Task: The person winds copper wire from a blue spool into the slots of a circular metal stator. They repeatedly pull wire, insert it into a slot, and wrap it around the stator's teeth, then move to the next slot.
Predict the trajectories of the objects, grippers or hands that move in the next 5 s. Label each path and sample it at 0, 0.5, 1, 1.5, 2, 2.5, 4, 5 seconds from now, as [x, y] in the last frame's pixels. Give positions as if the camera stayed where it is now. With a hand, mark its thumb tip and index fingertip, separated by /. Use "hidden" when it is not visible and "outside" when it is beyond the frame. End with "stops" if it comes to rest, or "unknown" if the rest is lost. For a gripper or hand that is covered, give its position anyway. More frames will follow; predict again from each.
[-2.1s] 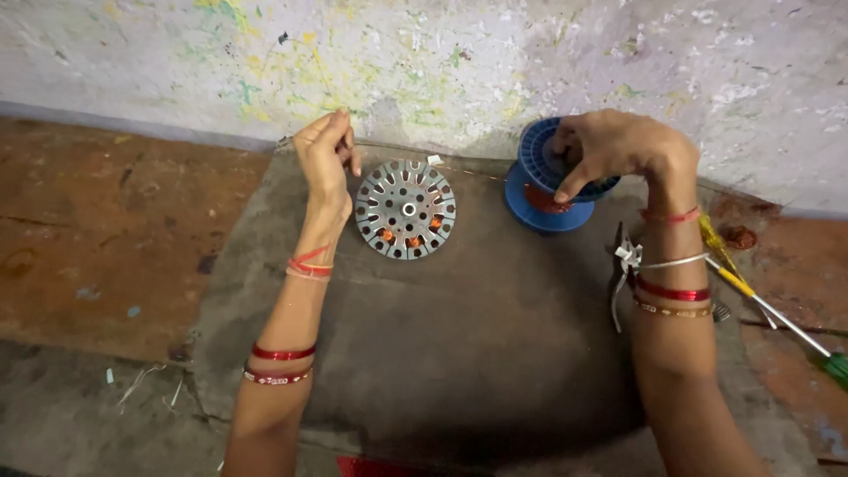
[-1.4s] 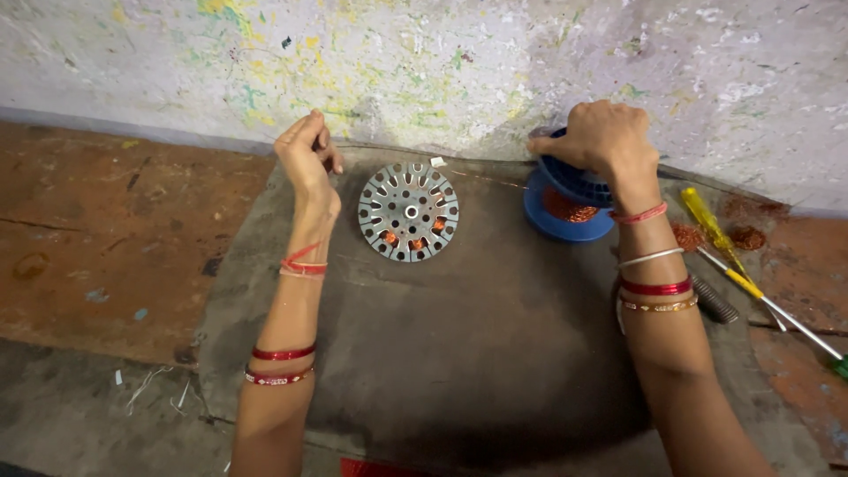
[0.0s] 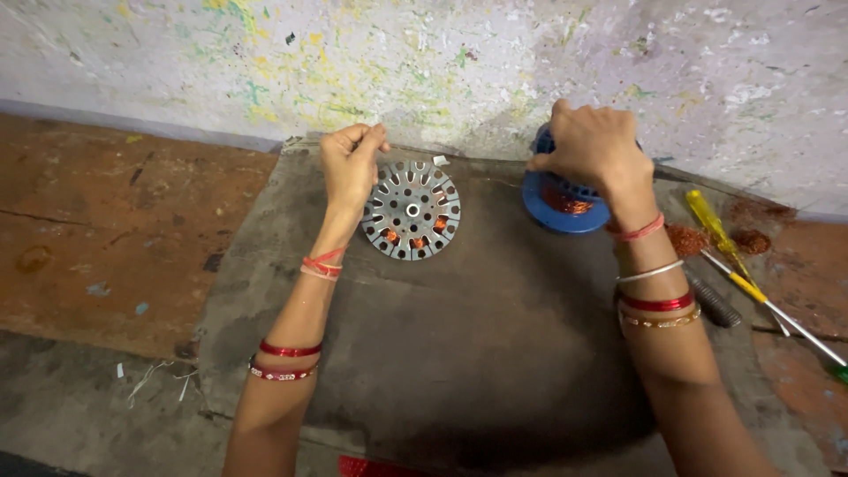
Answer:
blue spool of copper wire: [575, 180] [574, 180] [572, 179] [563, 178] [559, 177] stops
left hand: [379, 127]/[385, 151] [391, 135]/[392, 155] [393, 137]/[394, 153] [391, 135]/[392, 153] [388, 132]/[391, 148] [386, 129]/[389, 146] [407, 145]/[402, 147] [427, 164]/[418, 161]
right hand: [529, 163]/[569, 125] [526, 151]/[566, 127] [541, 168]/[568, 138] [553, 191]/[566, 152] [561, 201]/[566, 152] [550, 199]/[563, 151] [511, 175]/[538, 136] [564, 203]/[552, 140]

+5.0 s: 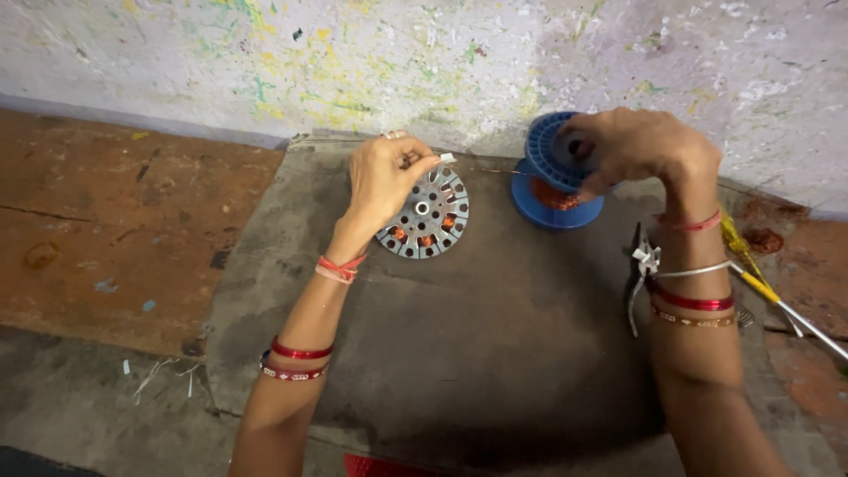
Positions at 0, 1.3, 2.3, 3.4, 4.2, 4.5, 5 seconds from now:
blue spool of copper wire: [564, 174] [577, 176] [582, 175] [576, 174] [584, 173] stops
left hand: [436, 160]/[427, 156] [443, 166]/[439, 161] [441, 174]/[440, 168] [429, 165]/[426, 135] [430, 207]/[438, 148] [455, 215]/[419, 144] [437, 207]/[445, 162]
right hand: [576, 201]/[565, 136] [534, 179]/[568, 124] [546, 178]/[572, 121] [583, 188]/[568, 136] [485, 198]/[481, 169] [477, 209]/[464, 192] [472, 207]/[471, 195]

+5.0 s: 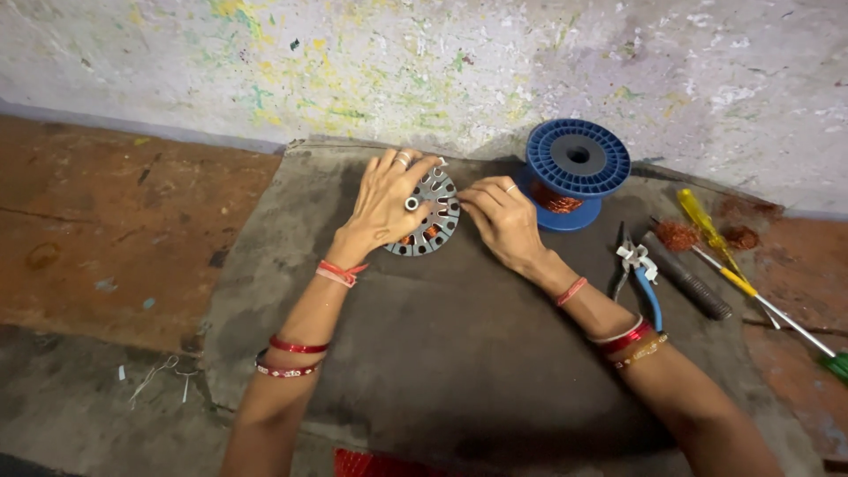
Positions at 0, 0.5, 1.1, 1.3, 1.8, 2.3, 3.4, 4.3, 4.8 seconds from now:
left hand: [431, 207]/[437, 162] [421, 200]/[433, 159] [427, 187]/[433, 154] [432, 202]/[435, 154] [423, 197]/[425, 154] [420, 198]/[421, 155] [419, 217]/[428, 159] [421, 234]/[437, 159] [430, 240]/[444, 169]
right hand: [464, 206]/[463, 194] [470, 197]/[470, 192] [472, 198]/[464, 184] [473, 197]/[468, 185] [466, 205]/[464, 193] [482, 195]/[482, 191] [467, 205]/[468, 200] [483, 189]/[485, 188] [491, 181]/[493, 182]

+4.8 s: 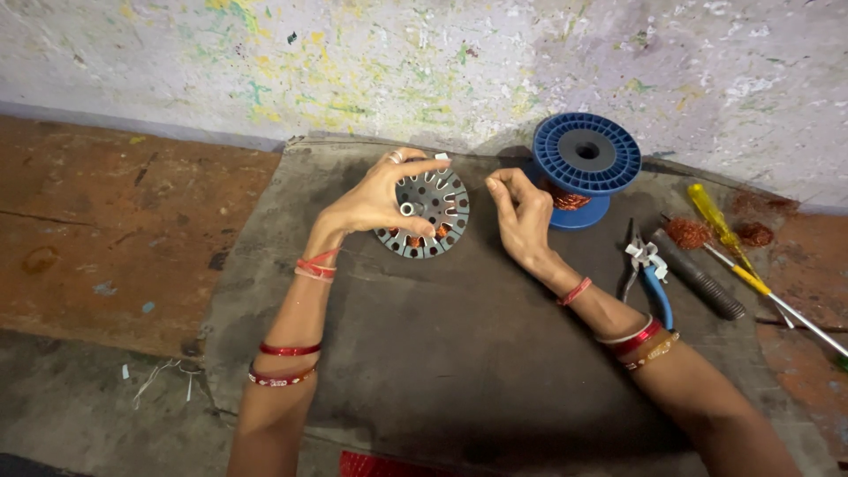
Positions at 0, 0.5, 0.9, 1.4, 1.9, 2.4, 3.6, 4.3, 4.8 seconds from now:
left hand: [431, 240]/[445, 167] [395, 163]/[418, 182] [411, 149]/[414, 151] [440, 173]/[423, 159] [438, 170]/[427, 158] [424, 167]/[412, 157] [421, 163]/[406, 154] [435, 175]/[426, 155] [440, 180]/[434, 160]
right hand: [492, 180]/[495, 181] [485, 185]/[488, 180] [475, 204]/[479, 176] [475, 204]/[460, 184] [470, 198]/[467, 191] [467, 202]/[471, 198] [456, 231]/[432, 221] [477, 187]/[482, 184] [480, 185]/[484, 181]

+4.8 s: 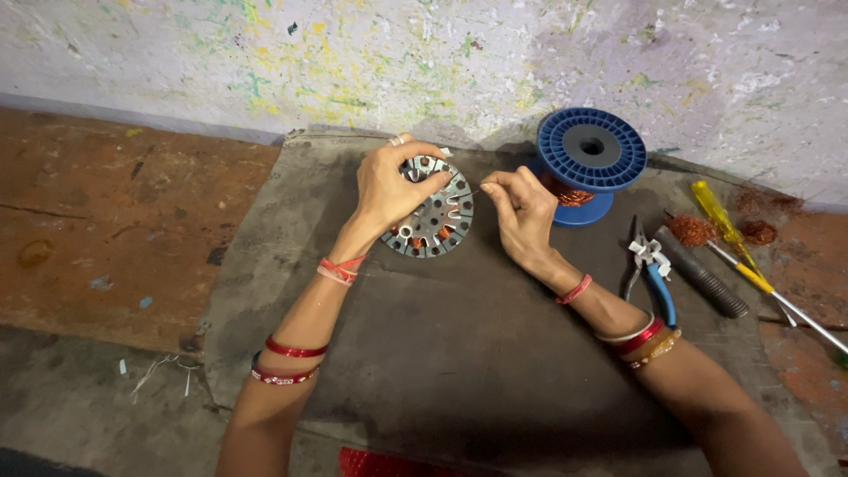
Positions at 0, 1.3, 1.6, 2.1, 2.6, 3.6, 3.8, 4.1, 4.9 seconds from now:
round slotted metal stator: [427, 208] [431, 213] [426, 211] [422, 209] [410, 205] [405, 202] [406, 202] [417, 205] [432, 208]
left hand: [445, 177]/[439, 157] [454, 185]/[446, 163] [447, 181]/[442, 156] [436, 179]/[433, 161] [409, 142]/[402, 146] [403, 143]/[394, 149] [406, 145]/[397, 147] [422, 149]/[411, 150] [450, 163]/[438, 160]
right hand: [485, 183]/[489, 179] [487, 190]/[490, 188] [489, 186]/[492, 183] [493, 181]/[497, 179] [497, 179]/[499, 178] [444, 273]/[416, 261] [460, 230]/[436, 211] [466, 201]/[470, 178] [494, 180]/[500, 178]

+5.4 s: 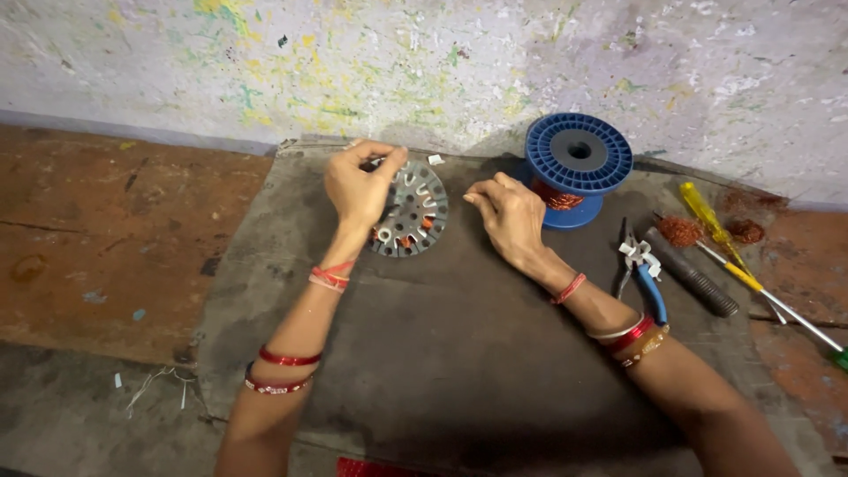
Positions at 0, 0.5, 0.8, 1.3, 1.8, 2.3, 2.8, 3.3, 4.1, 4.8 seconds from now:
left hand: [401, 152]/[394, 152] [385, 147]/[379, 151] [386, 147]/[380, 151] [402, 152]/[394, 152] [413, 157]/[401, 155] [408, 155]/[400, 154] [429, 166]/[419, 162] [431, 174]/[425, 171] [379, 148]/[374, 151] [393, 151]/[386, 152]
right hand: [468, 197]/[473, 193] [461, 202]/[472, 167] [436, 261]/[416, 253] [457, 206]/[457, 186] [460, 200]/[464, 197] [462, 200]/[467, 199] [483, 187]/[487, 190] [486, 182]/[486, 186] [483, 180]/[486, 169] [441, 251]/[412, 239]

